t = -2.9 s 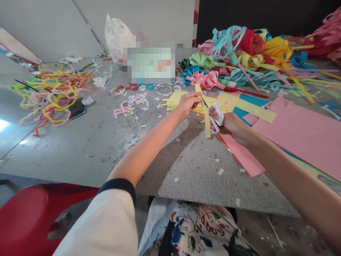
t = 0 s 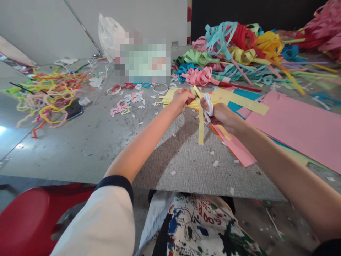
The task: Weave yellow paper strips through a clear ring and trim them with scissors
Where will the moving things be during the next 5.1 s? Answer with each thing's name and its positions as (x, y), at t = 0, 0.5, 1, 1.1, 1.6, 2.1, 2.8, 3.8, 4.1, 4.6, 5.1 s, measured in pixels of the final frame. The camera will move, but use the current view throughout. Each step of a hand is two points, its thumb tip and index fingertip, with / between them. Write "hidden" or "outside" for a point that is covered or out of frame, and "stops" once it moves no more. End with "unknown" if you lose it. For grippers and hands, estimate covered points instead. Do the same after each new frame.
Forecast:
white-handled scissors: hidden (206, 106) (206, 105) (206, 106) (206, 108) (224, 103) (242, 111) stops
yellow paper strip: (201, 116) (201, 117) (202, 121) (202, 121) (205, 124) (198, 126) (198, 125) (200, 94) (199, 86) (199, 90) (188, 93)
left hand: (194, 98)/(189, 92) (196, 99)/(190, 96) (194, 97)/(191, 98) (195, 97)/(191, 99) (194, 98)/(192, 100) (185, 103)/(182, 103) (185, 105)/(181, 103) (201, 98)/(199, 100) (199, 96)/(196, 97) (186, 98)/(183, 96) (180, 98)/(178, 97)

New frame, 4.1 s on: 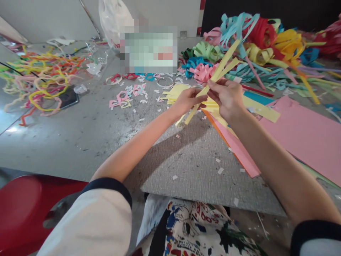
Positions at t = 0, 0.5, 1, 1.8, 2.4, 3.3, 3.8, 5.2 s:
yellow paper strip: (210, 85) (208, 89) (195, 91) (198, 96) hidden hidden hidden hidden
yellow paper strip: hidden hidden hidden hidden (198, 98) (207, 75) (247, 53) (215, 83)
clear ring: (199, 92) (199, 92) (199, 92) (199, 77) (199, 92) stops
left hand: (209, 97)/(205, 97) (193, 96)/(190, 95) (186, 95)/(184, 94) (187, 98)/(188, 99) (187, 102)/(195, 96) (202, 98)/(207, 94) (216, 105)/(218, 104) (208, 108)/(208, 102)
right hand: (204, 82)/(210, 84) (209, 86)/(216, 84) (198, 86)/(200, 87) (196, 84)/(198, 86) (206, 102)/(203, 103) (221, 96)/(216, 93) (227, 90)/(224, 83) (207, 104)/(213, 99)

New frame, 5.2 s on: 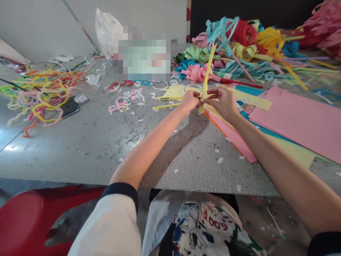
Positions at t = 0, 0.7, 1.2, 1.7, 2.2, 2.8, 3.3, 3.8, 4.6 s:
white-handled scissors: (240, 106) (228, 99) (228, 96) (210, 93) (208, 103) (209, 101) (209, 101) (209, 101) (208, 103)
yellow paper strip: (206, 80) (197, 80) (198, 75) (188, 71) (184, 75) stops
left hand: (203, 104)/(202, 97) (202, 104)/(202, 99) (201, 101)/(203, 97) (196, 97)/(196, 91) (193, 89)/(192, 84) (193, 92)/(193, 85) (193, 92)/(193, 85) (192, 92)/(193, 84) (191, 91)/(190, 80)
right hand: (202, 100)/(207, 94) (233, 106)/(241, 98) (234, 101)/(236, 99) (208, 98)/(218, 103) (205, 107)/(219, 112) (198, 103)/(213, 114) (199, 103)/(212, 114) (198, 104)/(212, 114) (198, 107)/(210, 115)

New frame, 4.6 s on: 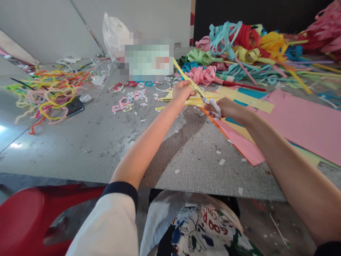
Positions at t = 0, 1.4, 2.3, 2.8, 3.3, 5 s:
yellow paper strip: (186, 78) (187, 78) (190, 81) (190, 79) (191, 81) (190, 85)
right hand: (201, 109)/(212, 116) (197, 110)/(210, 114) (196, 108)/(212, 114) (199, 108)/(208, 112) (202, 105)/(208, 113) (206, 104)/(216, 108)

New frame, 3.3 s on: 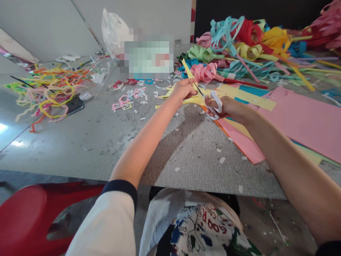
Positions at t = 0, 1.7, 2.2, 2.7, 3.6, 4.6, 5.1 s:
yellow paper strip: (192, 79) (190, 82) (195, 86) (196, 86) (198, 89) stops
left hand: (197, 88)/(197, 81) (190, 92)/(193, 84) (197, 93)/(195, 85) stops
right hand: (203, 103)/(209, 110) (206, 101)/(217, 106) unknown

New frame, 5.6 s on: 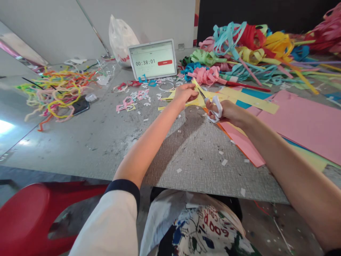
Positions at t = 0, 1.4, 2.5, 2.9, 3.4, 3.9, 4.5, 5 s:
yellow paper strip: (200, 92) (204, 101) (207, 111) (207, 115) (203, 118) (205, 119) (208, 120) (204, 119)
left hand: (197, 94)/(198, 85) (200, 95)/(198, 86) (199, 92)/(196, 92) (199, 92)/(196, 91) (201, 93)/(198, 93) (200, 93)/(198, 93) (200, 93)/(198, 93) (194, 94)/(191, 94)

